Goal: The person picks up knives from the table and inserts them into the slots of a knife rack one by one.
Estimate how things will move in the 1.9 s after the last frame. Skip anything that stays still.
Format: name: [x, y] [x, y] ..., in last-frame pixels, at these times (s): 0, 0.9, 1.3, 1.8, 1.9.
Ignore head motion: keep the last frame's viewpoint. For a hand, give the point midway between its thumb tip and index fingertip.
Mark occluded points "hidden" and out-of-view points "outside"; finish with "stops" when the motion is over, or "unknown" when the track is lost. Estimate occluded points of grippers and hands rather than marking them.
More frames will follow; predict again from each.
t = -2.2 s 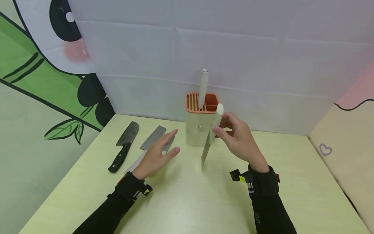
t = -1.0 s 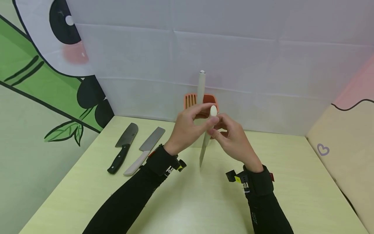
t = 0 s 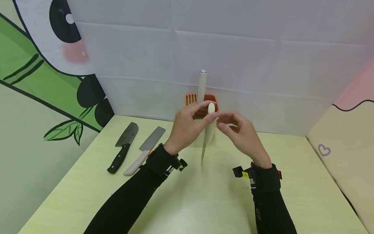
large white-handled knife: [207, 134] [202, 136] [201, 135] [199, 121] [199, 115]
left hand: [209, 111] [206, 112] [204, 110] [202, 95] [202, 88]
right hand: [212, 121] [206, 119] [201, 122] stops

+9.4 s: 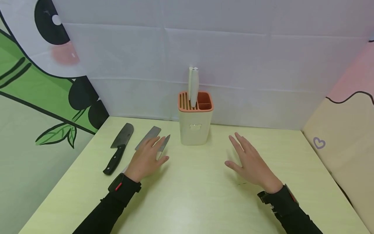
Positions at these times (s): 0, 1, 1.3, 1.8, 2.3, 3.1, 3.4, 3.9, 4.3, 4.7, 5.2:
small white-handled paring knife: [161, 151] [157, 152] [158, 153] [163, 158] [173, 161] [214, 168] [217, 170] stops
left hand: [161, 147] [148, 162] [147, 163] [150, 165] [158, 168] [197, 169] [200, 170] [201, 172] [202, 165] [194, 139] [184, 131]
right hand: [222, 150] [207, 166] [207, 166] [214, 160] [221, 153] [231, 148] [231, 148] [231, 148] [230, 149] [219, 156] [196, 169]

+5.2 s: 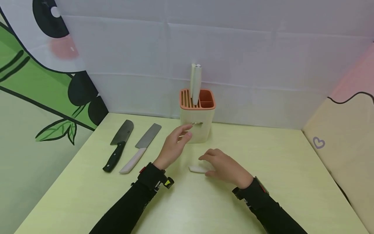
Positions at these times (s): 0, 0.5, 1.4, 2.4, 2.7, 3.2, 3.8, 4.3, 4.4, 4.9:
small white-handled paring knife: [203, 170] [203, 169] [204, 169] [215, 139] [217, 140] [215, 139] [213, 140] [214, 140] [213, 141] [210, 137]
left hand: [186, 130] [182, 128] [181, 128] [182, 127] [183, 128] [187, 130] [207, 123] [214, 126] [214, 125] [210, 122]
right hand: [198, 167] [197, 170] [200, 169] [207, 141] [209, 135] [209, 134] [206, 135] [207, 135] [207, 135] [212, 130]

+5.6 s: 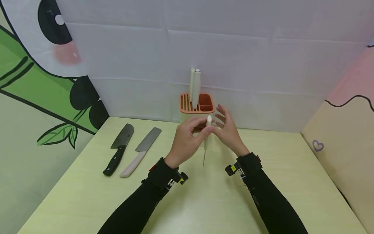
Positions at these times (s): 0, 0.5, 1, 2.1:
small white-handled paring knife: [207, 141] [204, 141] [201, 132] [192, 76]
left hand: [207, 125] [204, 124] [200, 116] [192, 59]
right hand: [208, 115] [198, 118] [196, 118] [194, 117]

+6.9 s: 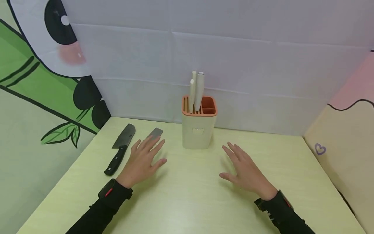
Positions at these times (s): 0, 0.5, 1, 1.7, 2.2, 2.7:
white-handled knife with rectangular blade: [153, 136] [153, 136] [136, 157] [137, 157] [135, 158] [138, 172]
left hand: [158, 150] [144, 150] [136, 158] [134, 160] [132, 160] [133, 171]
right hand: [216, 160] [209, 162] [191, 169] [188, 175] [191, 172] [206, 162]

